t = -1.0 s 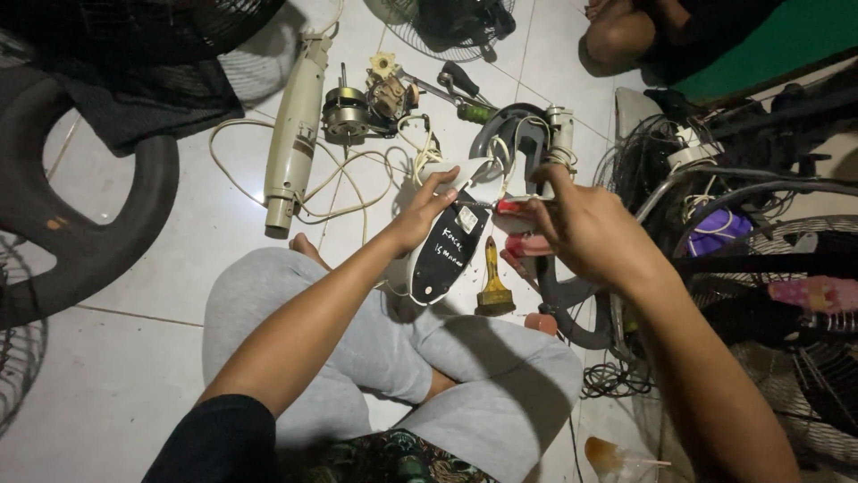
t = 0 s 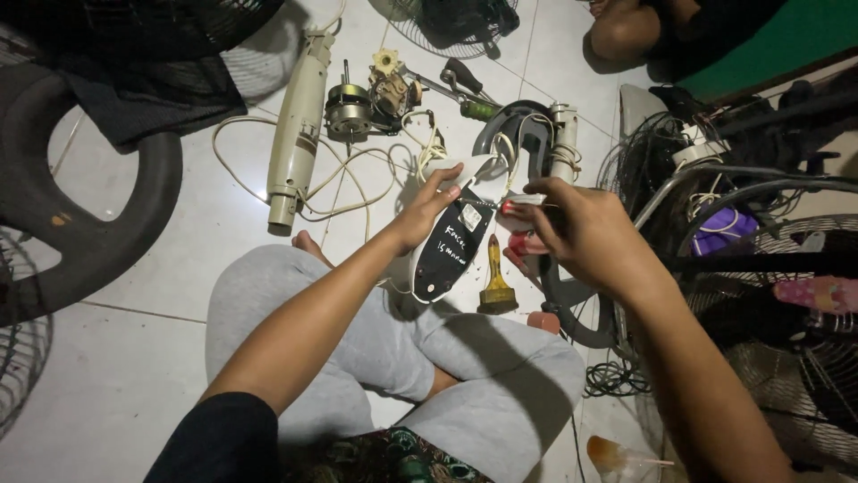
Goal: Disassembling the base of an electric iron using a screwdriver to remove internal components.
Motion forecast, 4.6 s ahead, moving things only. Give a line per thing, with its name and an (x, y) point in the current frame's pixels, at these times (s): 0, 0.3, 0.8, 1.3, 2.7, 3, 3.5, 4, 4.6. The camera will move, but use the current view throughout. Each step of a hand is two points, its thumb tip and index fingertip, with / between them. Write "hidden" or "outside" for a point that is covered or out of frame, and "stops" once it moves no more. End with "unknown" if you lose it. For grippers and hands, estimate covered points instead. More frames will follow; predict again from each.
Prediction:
white electric iron with black plate: (452, 237) (451, 236) (452, 236) (449, 233) (450, 233) (451, 234) (443, 223) (444, 219) (452, 206)
red-handled screwdriver: (511, 208) (509, 205) (513, 213) (554, 191) (547, 196) (571, 232) (477, 244) (463, 249) (518, 277)
left hand: (454, 189)/(461, 170) (455, 187)/(462, 168) (457, 187)/(462, 170) (453, 183)/(463, 167) (447, 186)/(459, 170) (450, 193)/(459, 171) (430, 198)/(437, 162) (427, 193)/(435, 155) (432, 218)/(439, 146)
right hand: (534, 214)/(528, 193) (526, 223)/(531, 184) (535, 222)/(531, 195) (567, 216)/(573, 195) (487, 209)/(523, 204) (523, 232)/(549, 234) (459, 257)/(468, 255) (438, 257)/(451, 257) (490, 287)/(490, 284)

